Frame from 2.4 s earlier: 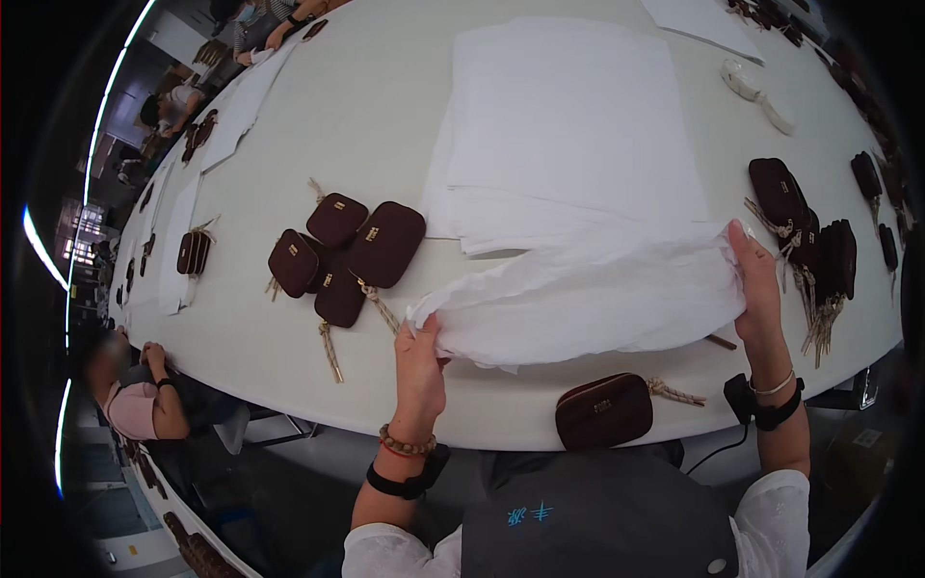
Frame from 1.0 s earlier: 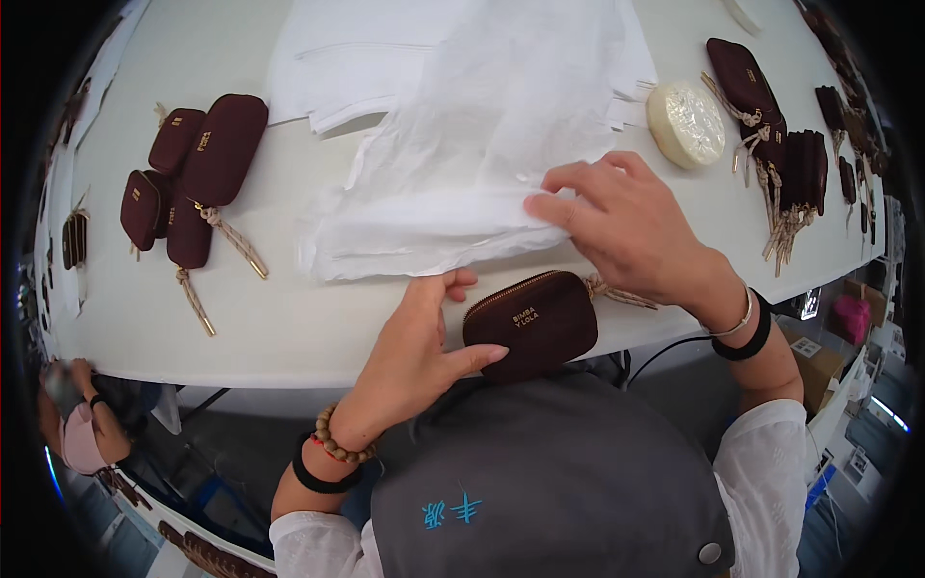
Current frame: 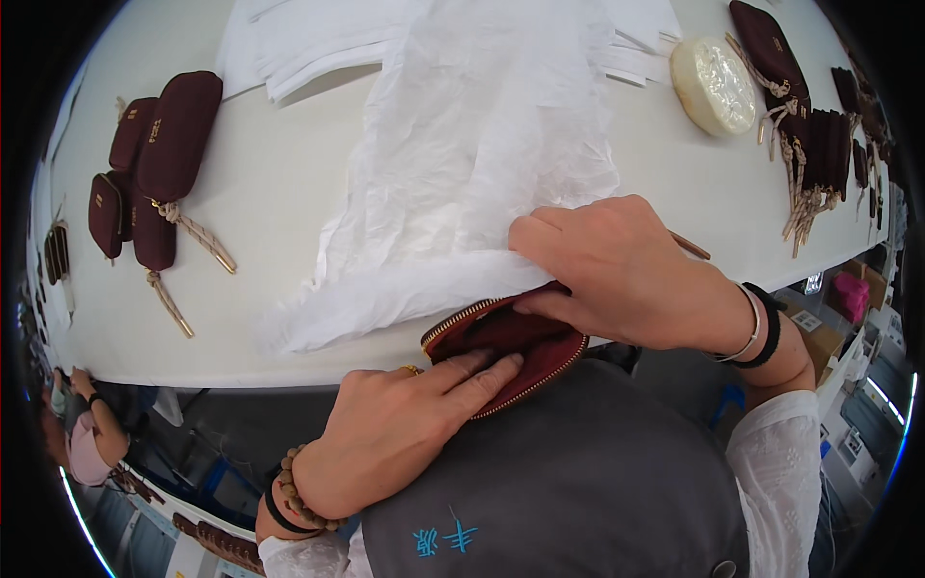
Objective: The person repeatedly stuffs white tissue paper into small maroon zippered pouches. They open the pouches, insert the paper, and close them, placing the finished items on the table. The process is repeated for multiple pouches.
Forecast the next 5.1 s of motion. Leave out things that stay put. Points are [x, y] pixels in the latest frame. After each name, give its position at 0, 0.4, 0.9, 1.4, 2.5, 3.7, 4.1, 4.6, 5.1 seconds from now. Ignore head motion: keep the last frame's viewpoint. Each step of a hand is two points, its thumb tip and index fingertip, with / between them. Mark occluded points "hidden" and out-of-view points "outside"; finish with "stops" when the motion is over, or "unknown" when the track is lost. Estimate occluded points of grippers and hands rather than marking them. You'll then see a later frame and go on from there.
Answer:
maroon zippered pouch: [506, 351] [518, 345] [509, 361] [511, 373] [538, 384] [498, 355] [492, 364] [510, 332] [466, 317]
crumpled white tissue paper sheet: [477, 181] [419, 239] [472, 209] [539, 194] [592, 209] [622, 230] [636, 263] [607, 219] [582, 191]
left hand: [453, 403]/[497, 377] [448, 398]/[492, 372] [484, 411]/[478, 391] [486, 391]/[494, 367] [519, 395]/[518, 371] [485, 366]/[501, 295] [475, 354]/[501, 319] [515, 385]/[498, 237] [471, 346]/[456, 248]
right hand: [537, 302]/[546, 253] [612, 250]/[588, 192] [546, 322]/[506, 296] [533, 349]/[520, 345] [554, 438]/[556, 395] [587, 370]/[510, 351] [605, 390]/[526, 322] [566, 425]/[490, 348] [586, 349]/[438, 304]

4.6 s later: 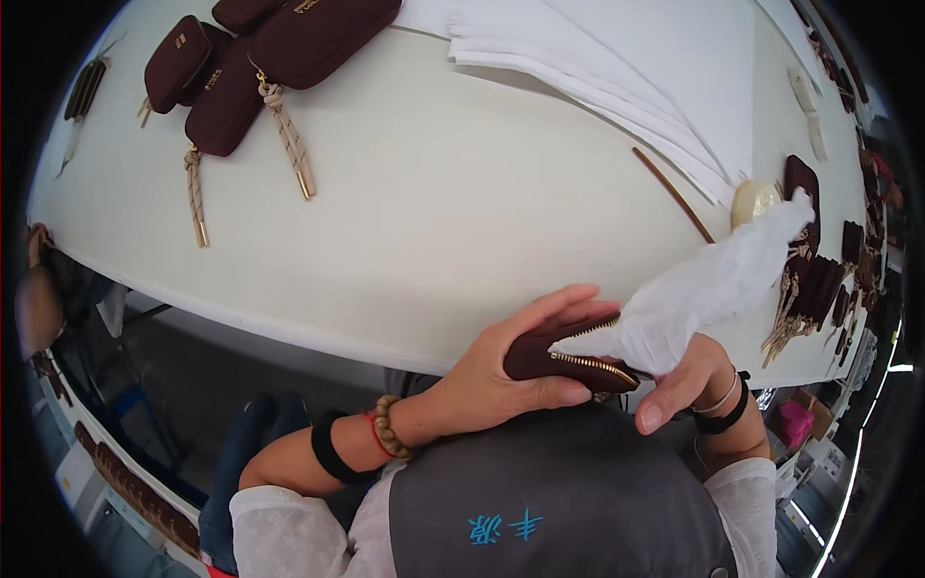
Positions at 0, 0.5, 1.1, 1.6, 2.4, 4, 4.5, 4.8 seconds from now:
maroon zippered pouch: [572, 358] [546, 335] [578, 328] [550, 361] [549, 396] [565, 420] [580, 394] [576, 401]
crumpled white tissue paper sheet: [701, 292] [699, 269] [697, 250] [600, 193] [620, 273] [553, 252] [580, 244] [565, 236]
left hand: [590, 400]/[589, 277] [560, 359]/[551, 273] [483, 278]/[460, 203] [502, 372]/[519, 339] [495, 372]/[524, 367] [516, 444]/[525, 427] [481, 337]/[508, 329] [509, 391]/[541, 374]
right hand: [641, 432]/[562, 367] [696, 368]/[538, 315] [578, 316]/[582, 336] [573, 364]/[555, 325] [592, 410]/[615, 410] [596, 412]/[600, 407] [602, 382]/[634, 381] [594, 386]/[616, 387]

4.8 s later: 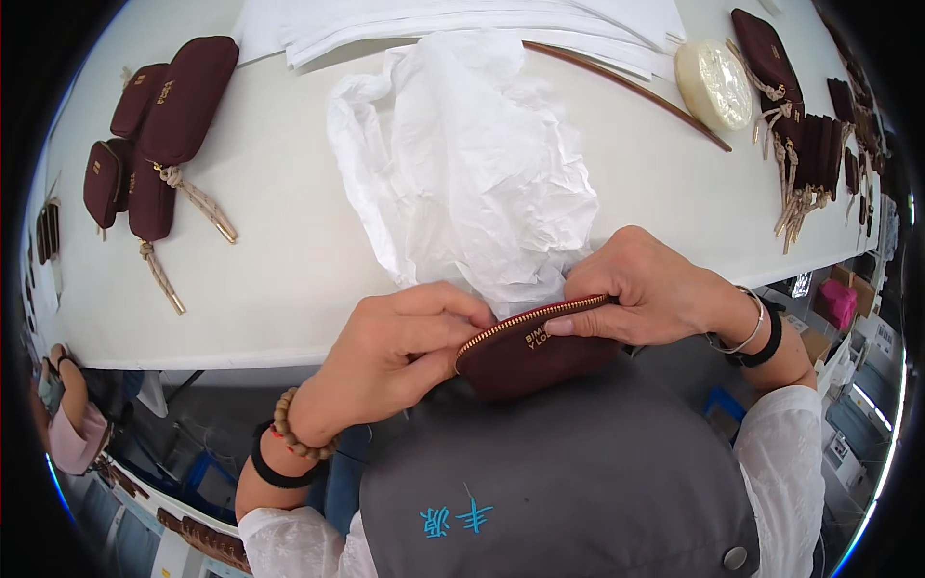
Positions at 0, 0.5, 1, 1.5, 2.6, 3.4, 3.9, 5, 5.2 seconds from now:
maroon zippered pouch: [539, 350] [518, 360] [505, 351] [508, 317] [505, 331] [502, 346] [523, 324] [530, 319] [516, 341]
crumpled white tissue paper sheet: [470, 176] [502, 187] [492, 187] [526, 162] [501, 170] [533, 226] [472, 235] [460, 185] [515, 226]
left hand: [463, 356]/[488, 331] [475, 359]/[481, 357] [478, 390]/[479, 367] [468, 313]/[470, 294] [457, 381]/[490, 300] [405, 305]/[415, 253] [447, 320]/[464, 297] [470, 332]/[483, 311] [478, 332]/[492, 313]
right hand: [553, 329]/[592, 322] [557, 346]/[610, 351] [566, 358]/[542, 323] [547, 289]/[544, 304] [563, 328]/[541, 315] [552, 332]/[550, 316] [583, 293]/[572, 210] [589, 264]/[571, 258] [569, 344]/[567, 329]

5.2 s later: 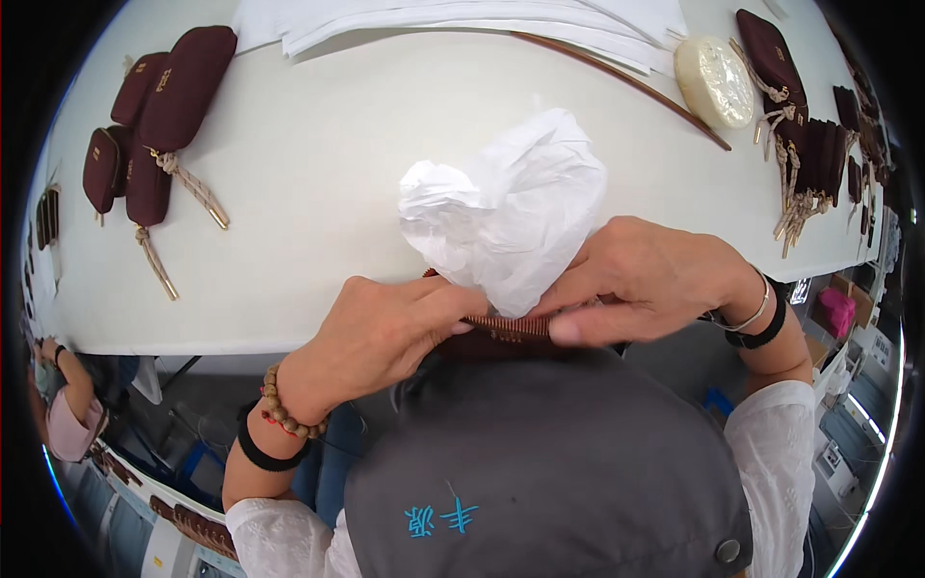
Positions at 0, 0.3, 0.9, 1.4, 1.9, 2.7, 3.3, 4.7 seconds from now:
maroon zippered pouch: [503, 334] [508, 320] [492, 299] [473, 302] [534, 322] [500, 278] [529, 230] [580, 264]
crumpled white tissue paper sheet: [506, 217] [526, 222] [538, 190] [531, 220] [602, 243] [607, 217] hidden hidden
left hand: [465, 323]/[479, 304] [454, 326]/[456, 311] [482, 276]/[473, 260] [493, 310]/[474, 242] [561, 336]/[568, 216] [519, 316]/[488, 171] [522, 290]/[454, 174] [569, 340]/[537, 172]
right hand: [557, 339]/[556, 323] [549, 324]/[553, 319] [602, 296]/[573, 244] [605, 282]/[554, 263] [582, 376]/[516, 327] [672, 336]/[513, 283] [664, 181]/[545, 177] [566, 332]/[554, 238]

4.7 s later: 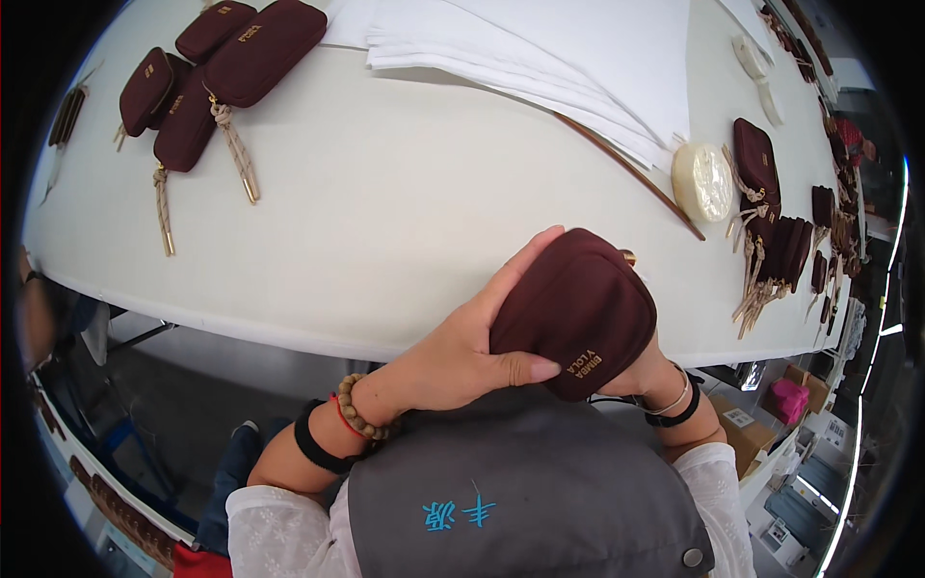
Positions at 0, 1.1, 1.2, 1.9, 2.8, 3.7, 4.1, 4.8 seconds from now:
maroon zippered pouch: [575, 312] [485, 355] [469, 360] [518, 358] [517, 354] [510, 347] [499, 359] [496, 376]
crumpled white tissue paper sheet: hidden [547, 275] [535, 275] [510, 304] [531, 315] [515, 338] [523, 350] [492, 378]
left hand: [563, 370]/[554, 232] [490, 329]/[470, 229] [501, 332]/[494, 245] [501, 365]/[492, 328] [527, 362]/[505, 361] [479, 364]/[473, 351] [495, 407]/[502, 361] [445, 409]/[461, 341]
right hand: [550, 373]/[558, 288] [538, 368]/[545, 363] [518, 374]/[527, 372] [536, 311]/[529, 292] [560, 297]/[580, 300] [550, 376]/[531, 359] [566, 377]/[552, 339] [542, 402]/[532, 371]

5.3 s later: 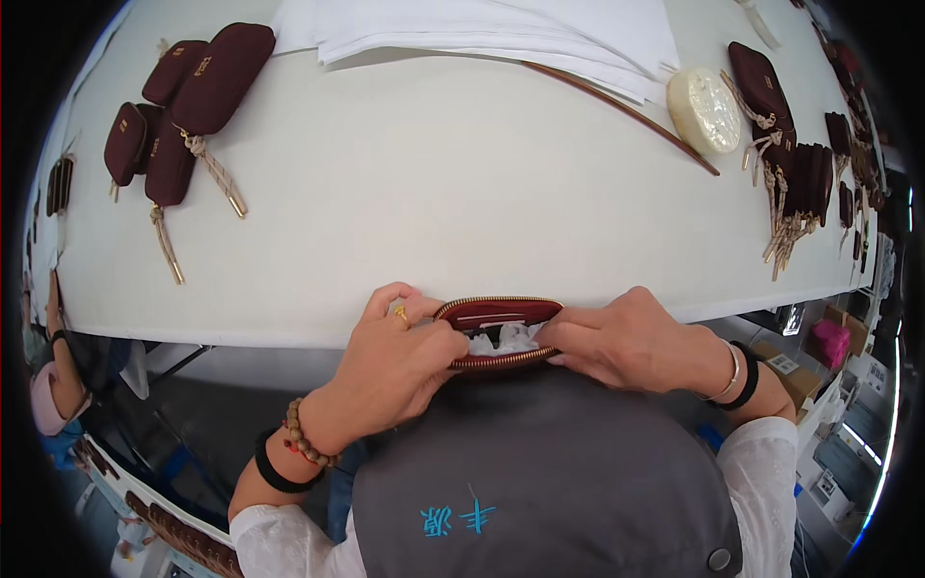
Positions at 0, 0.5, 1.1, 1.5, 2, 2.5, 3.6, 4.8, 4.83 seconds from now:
maroon zippered pouch: [499, 335] [514, 274] [493, 219] [429, 201] [351, 239] [373, 250] [492, 232] [451, 208] [452, 205]
crumpled white tissue paper sheet: [503, 341] hidden hidden hidden [349, 238] hidden hidden hidden hidden
thin brown wooden stick: [629, 110] [629, 110] [629, 110] [629, 110] [536, 175] [551, 261] [599, 254] [581, 264] [574, 264]
left hand: [456, 361]/[458, 351] [481, 236]/[456, 244] [399, 206]/[367, 158] [457, 219]/[368, 145] [284, 218]/[347, 181] [321, 215]/[334, 167] [495, 282]/[444, 195] [463, 238]/[383, 178] [461, 235]/[378, 178]
right hand: [561, 356]/[553, 343] [569, 229]/[556, 229] [580, 219]/[569, 207] [587, 196]/[583, 177] [639, 236]/[632, 206] [619, 301]/[594, 251] [615, 255]/[616, 255] [600, 269]/[602, 273] [592, 271]/[594, 275]

